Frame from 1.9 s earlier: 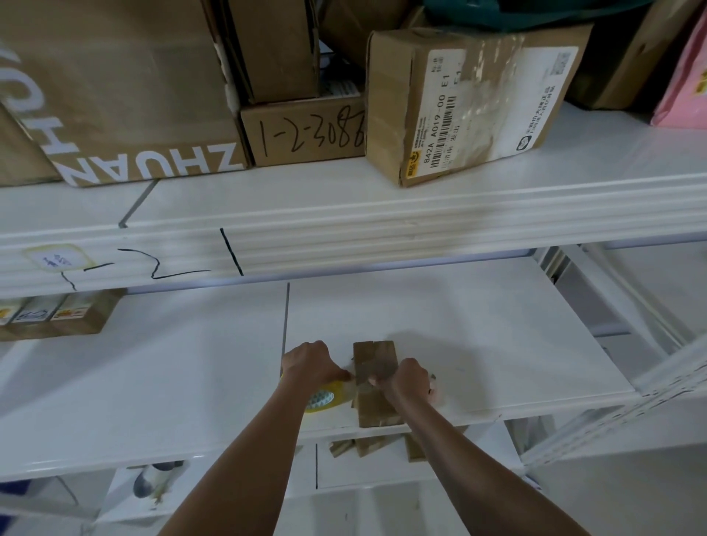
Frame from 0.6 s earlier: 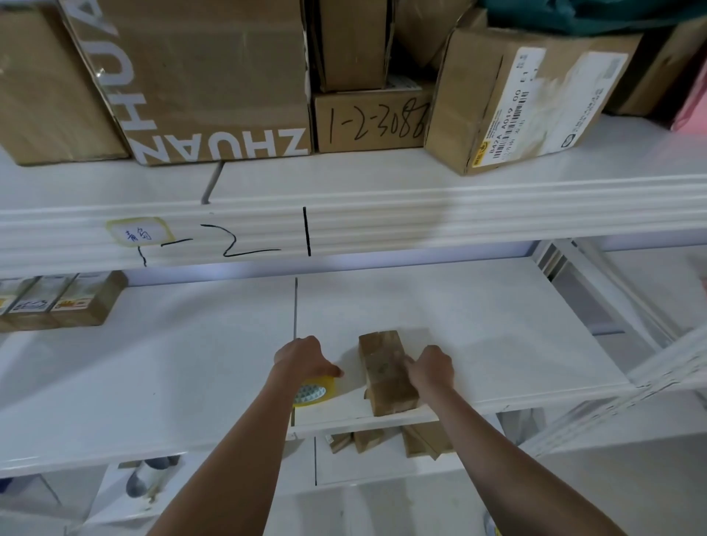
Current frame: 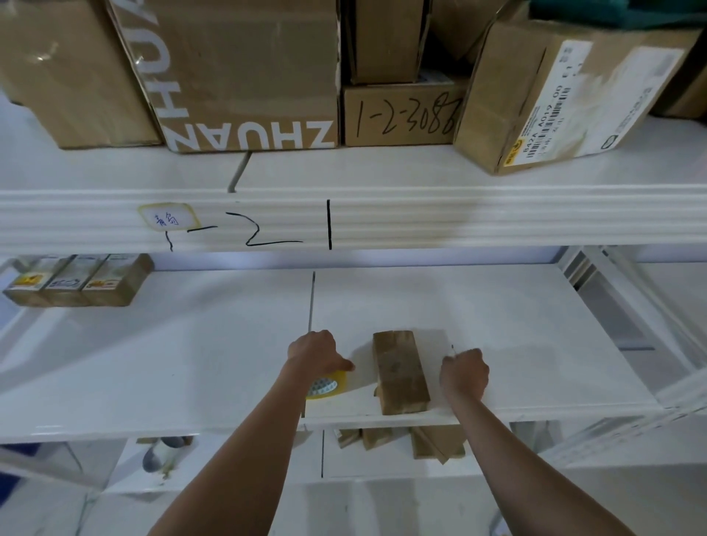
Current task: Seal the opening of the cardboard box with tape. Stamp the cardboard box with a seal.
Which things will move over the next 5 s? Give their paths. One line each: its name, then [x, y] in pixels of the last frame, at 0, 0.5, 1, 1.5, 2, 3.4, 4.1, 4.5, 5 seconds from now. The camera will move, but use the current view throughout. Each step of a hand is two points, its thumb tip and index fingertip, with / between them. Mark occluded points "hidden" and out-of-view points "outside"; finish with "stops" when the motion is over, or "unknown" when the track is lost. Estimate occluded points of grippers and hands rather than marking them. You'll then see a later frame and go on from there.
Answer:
yellow tape roll: [325, 382] [326, 383] [323, 381] [321, 381] [324, 381] [323, 387] [325, 390] [271, 394] [325, 385]
small round pink cutter: [454, 354] [377, 354] [375, 359] [373, 361] [372, 362] [385, 356] [387, 355] [390, 353] [411, 336]
left hand: [355, 363]/[327, 358] [354, 362]/[346, 357] [350, 367]/[341, 358] [354, 360]/[339, 363] [354, 360]/[340, 360] [356, 359]/[342, 361] [353, 360]/[341, 362] [303, 358]/[294, 360] [336, 335]/[338, 347]
right hand: [451, 359]/[458, 361] [370, 350]/[373, 364] [372, 359]/[371, 365] [373, 359]/[372, 370] [372, 360]/[375, 372] [389, 360]/[389, 367] [392, 356]/[387, 351] [394, 354]/[390, 359] [410, 333]/[407, 332]

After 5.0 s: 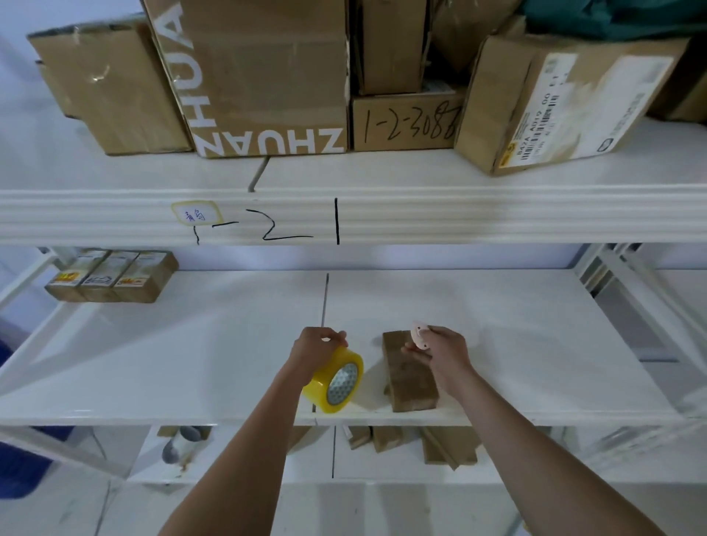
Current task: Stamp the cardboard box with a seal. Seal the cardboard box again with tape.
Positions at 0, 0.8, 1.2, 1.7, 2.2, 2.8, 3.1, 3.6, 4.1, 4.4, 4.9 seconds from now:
yellow tape roll: [335, 380] [361, 399] [350, 409] [334, 442] [327, 464] [330, 461] [331, 463] [331, 459] [329, 461] [341, 449] [341, 449]
small round pink cutter: [421, 337] [440, 342] [465, 380] stops
left hand: [347, 333]/[348, 344] [362, 365]/[365, 364] [357, 389]/[357, 371] [349, 436]/[345, 397] [345, 449]/[336, 419] [346, 439]/[326, 434] [347, 444]/[330, 452] [345, 443]/[334, 451] [332, 417]/[327, 431] [377, 369]/[370, 384] [393, 368]/[389, 376]
right hand: [419, 333]/[416, 332] [437, 343]/[438, 342] [355, 365]/[360, 369] [343, 393]/[347, 395] [342, 405]/[339, 409] [336, 397]/[338, 397] [340, 400]/[343, 398] [347, 395]/[347, 371] [344, 360]/[347, 363] [420, 352]/[417, 349] [415, 368]/[433, 359]

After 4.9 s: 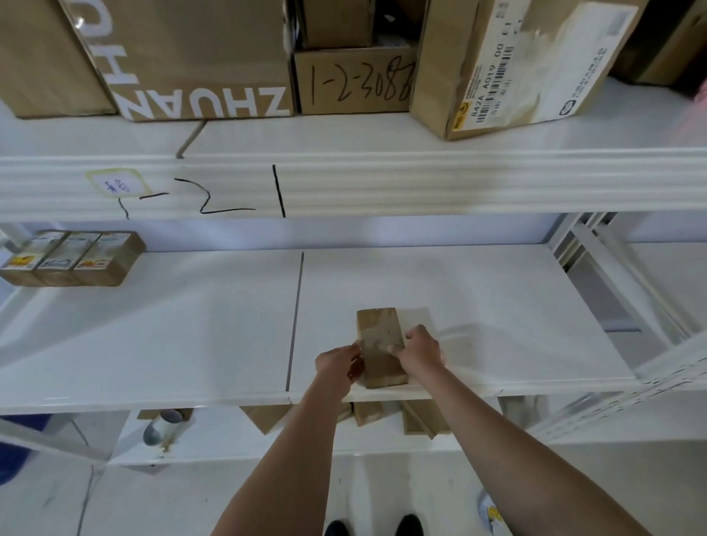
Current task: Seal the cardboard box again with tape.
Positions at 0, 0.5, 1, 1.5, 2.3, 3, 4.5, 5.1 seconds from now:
small brown cardboard box: [381, 347] [381, 347] [381, 347] [382, 347] [376, 316] [382, 322] [378, 348] [382, 352]
yellow tape roll: [311, 428] [311, 428] [311, 428] [311, 428] [311, 428] [311, 428] [311, 428] [308, 454]
left hand: [366, 345]/[362, 354] [359, 341]/[365, 354] [352, 363]/[348, 355] [352, 342]/[354, 347] [368, 287]/[370, 314] [363, 295]/[377, 316] [274, 382]/[275, 395] [324, 419]/[322, 421]
right hand: [388, 345]/[407, 335] [389, 345]/[408, 339] [396, 349]/[404, 343] [404, 349]/[406, 347] [395, 320]/[404, 330] [387, 301]/[391, 316] [369, 338]/[376, 329] [323, 398]/[330, 403]

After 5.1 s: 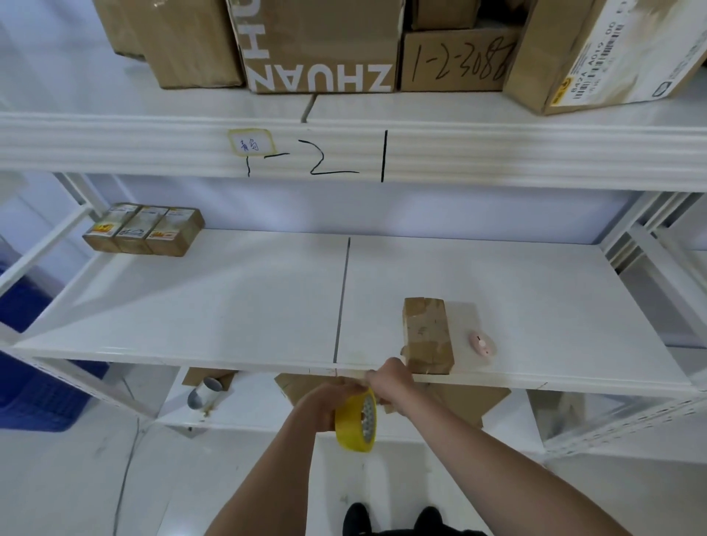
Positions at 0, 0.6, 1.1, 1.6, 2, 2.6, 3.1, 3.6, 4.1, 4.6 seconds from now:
yellow tape roll: [356, 420] [355, 414] [346, 405] [321, 378] [337, 367] [392, 328] [390, 331] [383, 331] [384, 330] [389, 330]
left hand: [370, 391]/[366, 394] [364, 379]/[365, 395] [348, 368]/[354, 386] [347, 346]/[353, 351] [363, 338]/[370, 346] [407, 314]/[379, 318] [413, 312]/[376, 314] [407, 318]/[373, 321] [405, 321]/[378, 314] [407, 323]/[382, 314]
right hand: [369, 372]/[376, 377] [360, 371]/[367, 366] [342, 356]/[345, 360] [357, 343]/[357, 348] [387, 333]/[384, 336] [443, 317]/[443, 315] [454, 309]/[459, 313] [464, 329]/[464, 328] [463, 329]/[458, 334] [456, 332]/[459, 334]

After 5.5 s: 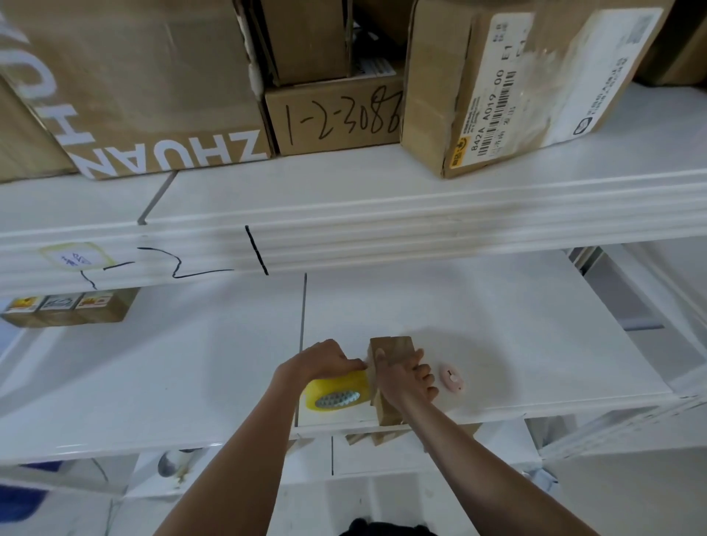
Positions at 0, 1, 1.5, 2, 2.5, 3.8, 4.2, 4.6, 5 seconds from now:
small brown cardboard box: [393, 378] [389, 379] [371, 354] [373, 349] [386, 344] [385, 348] [373, 340] [374, 345] [378, 343]
yellow tape roll: [337, 392] [317, 398] [314, 374] [323, 364] [310, 366] [317, 366] [317, 370] [318, 371] [326, 366]
left hand: [366, 360]/[337, 373] [354, 380]/[320, 372] [350, 349]/[309, 360] [356, 337]/[317, 347] [344, 339]/[312, 350] [341, 343]/[314, 357] [344, 341]/[319, 357] [348, 346]/[322, 360] [357, 341]/[329, 353]
right hand: [378, 348]/[423, 352] [358, 369]/[423, 347] [358, 331]/[395, 317] [354, 326]/[366, 338] [363, 333]/[373, 336] [373, 347]/[377, 340] [370, 335]/[366, 330] [382, 336]/[380, 332] [349, 360]/[387, 324]

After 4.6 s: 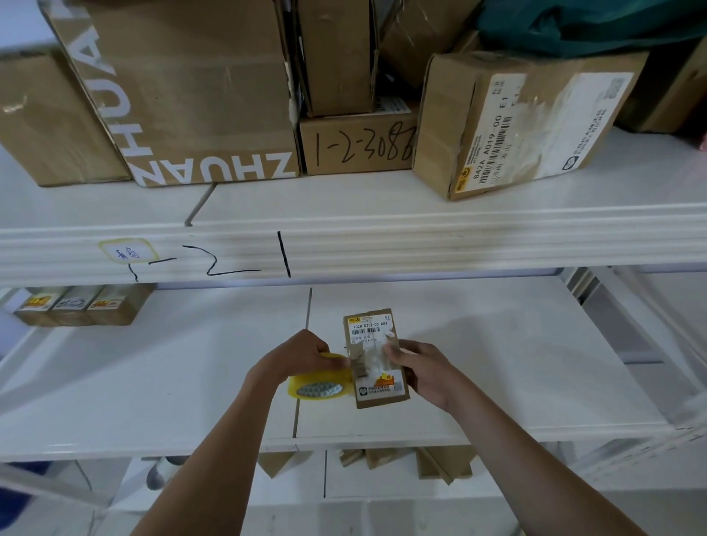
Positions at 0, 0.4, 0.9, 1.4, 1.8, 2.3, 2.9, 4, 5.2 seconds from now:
small brown cardboard box: [376, 358] [380, 357] [389, 365] [381, 361] [383, 364] [392, 357] [375, 350] stops
yellow tape roll: [320, 381] [328, 377] [327, 378] [328, 387] [328, 382] [335, 373] [325, 375] [314, 385] [325, 372]
left hand: [350, 359]/[325, 371] [359, 354]/[331, 364] [346, 361]/[325, 370] [351, 361]/[328, 377] [358, 364]/[332, 371] [344, 350]/[330, 367] [357, 349]/[328, 365] [345, 358]/[313, 370] [365, 342]/[323, 356]
right hand: [384, 349]/[382, 346] [351, 371]/[389, 339] [370, 375]/[389, 353] [373, 378]/[387, 350] [365, 344]/[370, 359] [375, 351]/[382, 354] [365, 337]/[357, 343] [378, 351]/[382, 348] [390, 333]/[377, 348]

